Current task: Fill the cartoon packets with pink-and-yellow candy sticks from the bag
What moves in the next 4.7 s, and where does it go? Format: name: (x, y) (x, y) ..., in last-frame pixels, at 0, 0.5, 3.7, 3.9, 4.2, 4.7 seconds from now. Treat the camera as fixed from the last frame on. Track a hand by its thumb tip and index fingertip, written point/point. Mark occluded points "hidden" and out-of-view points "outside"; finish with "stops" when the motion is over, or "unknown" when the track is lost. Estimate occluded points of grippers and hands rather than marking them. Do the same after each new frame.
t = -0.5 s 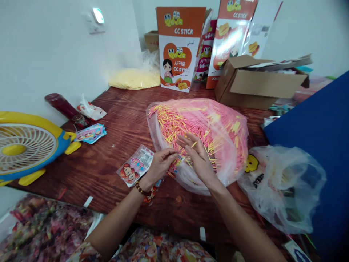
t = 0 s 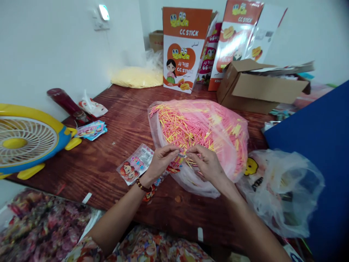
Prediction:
cartoon candy packet: (165, 172) (158, 178) (165, 179) stops
cartoon candy packet: (135, 164) (135, 164) (143, 169) (142, 168) (141, 169) (143, 172)
bunch of pink and yellow candy sticks: (178, 159) (161, 172) stops
left hand: (178, 152)/(180, 151) (164, 150)/(167, 153) (146, 154)/(143, 154) (145, 154)/(142, 154) (145, 154)/(142, 155) (147, 157)/(144, 157)
right hand: (187, 155)/(186, 156) (174, 154)/(177, 160) (205, 141)/(203, 141) (201, 142)/(198, 140) (203, 143)/(200, 141) (206, 141)/(208, 144)

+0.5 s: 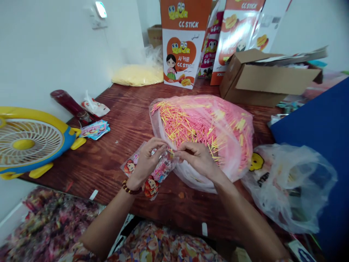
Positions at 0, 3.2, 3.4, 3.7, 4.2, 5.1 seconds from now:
cartoon candy packet: (160, 173) (167, 174) stops
cartoon candy packet: (133, 162) (146, 165) (144, 164) (144, 165) (145, 168) (147, 167)
left hand: (166, 146)/(169, 149) (148, 150)/(145, 151) (147, 150)/(144, 150) (147, 150)/(145, 152) (150, 153)/(146, 154) (152, 153)/(149, 154)
right hand: (176, 150)/(179, 156) (208, 136)/(206, 136) (204, 137)/(201, 136) (206, 138)/(203, 137) (209, 136)/(211, 139) (210, 148)/(207, 147)

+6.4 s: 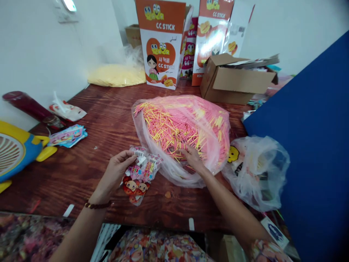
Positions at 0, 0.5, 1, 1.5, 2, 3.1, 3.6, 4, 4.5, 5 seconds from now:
cartoon candy packet: (135, 173) (140, 175) (143, 178) (142, 181) (144, 179) (147, 179) (146, 178) (147, 177) stops
bunch of pink and yellow candy sticks: (184, 148) (184, 152) (169, 150) (163, 155) (172, 145) (172, 145) (173, 152) (167, 153) (158, 159) (152, 166)
left hand: (137, 158)/(135, 159) (143, 159)/(141, 160) (160, 163)/(157, 166) (157, 165)/(151, 173) (157, 163)/(153, 173) (158, 163)/(152, 174) (158, 161)/(155, 173) (161, 161)/(162, 167) (158, 159)/(161, 160) (151, 161)/(155, 162)
right hand: (180, 150)/(180, 153) (179, 153)/(178, 152) (168, 153)/(169, 156) (164, 160)/(164, 162) (172, 142)/(170, 141) (172, 142)/(168, 144) (171, 149)/(168, 150) (166, 150)/(159, 148) (164, 146)/(158, 146) (159, 147)/(149, 146)

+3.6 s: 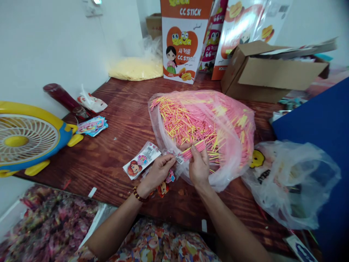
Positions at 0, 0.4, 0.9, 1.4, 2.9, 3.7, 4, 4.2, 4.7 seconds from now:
cartoon candy packet: (163, 173) (164, 172) (166, 169) (167, 170) (164, 185) (181, 177) (177, 179) (169, 180) (160, 170)
bunch of pink and yellow candy sticks: (193, 150) (186, 151) (177, 156) (171, 163) (167, 180) (183, 173) (180, 173) (173, 175) (162, 167)
left hand: (176, 158)/(172, 169) (179, 158)/(179, 164) (176, 155)/(178, 156) (170, 157)/(173, 159) (173, 190)/(170, 182) (190, 181)/(185, 176) (187, 183)/(182, 176) (179, 185)/(176, 177) (156, 173)/(156, 163)
right hand: (191, 147)/(187, 147) (185, 147)/(178, 144) (185, 143)/(178, 143) (181, 144)/(169, 142) (180, 175)/(180, 179) (187, 169)/(193, 175) (184, 172)/(189, 177) (178, 173)/(184, 178) (169, 160)/(174, 163)

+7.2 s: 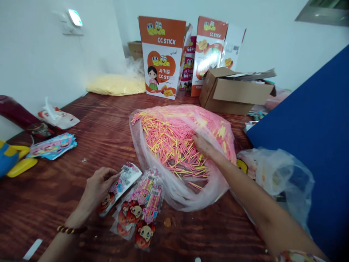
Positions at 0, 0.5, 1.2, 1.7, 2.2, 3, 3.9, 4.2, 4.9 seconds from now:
cartoon candy packet: (119, 188) (119, 190) (114, 193) (121, 207) (123, 208) (136, 210) (138, 206) (139, 205) (134, 204)
bunch of pink and yellow candy sticks: hidden (194, 143) (187, 160) (183, 156) (180, 166) (153, 187) (150, 186) (138, 193) (126, 204)
left hand: (119, 174)/(117, 177) (117, 176)/(118, 174) (116, 177)/(113, 173) (128, 186)/(126, 186) (132, 187)/(129, 185) (151, 190)/(146, 199) (149, 191)/(151, 198) (149, 187)/(151, 193) (141, 183)/(146, 182)
right hand: (195, 142)/(191, 143) (191, 145)/(194, 146) (183, 158)/(185, 158) (181, 157)/(184, 158) (177, 164)/(177, 162) (159, 180)/(161, 185) (161, 172)/(157, 170) (161, 172)/(154, 159) (156, 180)/(158, 182)

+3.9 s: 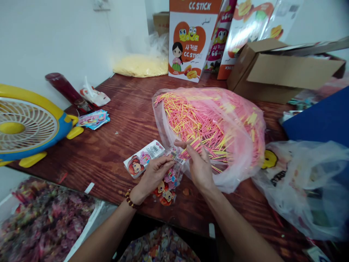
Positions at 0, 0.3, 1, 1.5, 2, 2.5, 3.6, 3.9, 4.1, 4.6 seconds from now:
bunch of pink and yellow candy sticks: (189, 148) (181, 149) (169, 157) (170, 161) (175, 166) stops
large plastic bag of candy sticks: (210, 135) (210, 135) (210, 135) (210, 135) (210, 135) (202, 132) (202, 130) (206, 132) (207, 133) (213, 129)
left hand: (175, 162)/(175, 168) (175, 158)/(175, 164) (169, 153)/(173, 154) (175, 169)/(173, 168) (167, 174)/(169, 160) (164, 172)/(166, 160) (183, 170)/(188, 160) (177, 177)/(190, 165) (183, 175)/(189, 159) (202, 160)/(212, 146)
right hand: (188, 146)/(183, 144) (190, 145)/(182, 134) (183, 152)/(184, 155) (178, 155)/(180, 157) (180, 161)/(183, 163) (231, 140)/(228, 141) (239, 147)/(236, 146) (242, 148)/(236, 144) (242, 150)/(235, 144) (252, 151)/(245, 143)

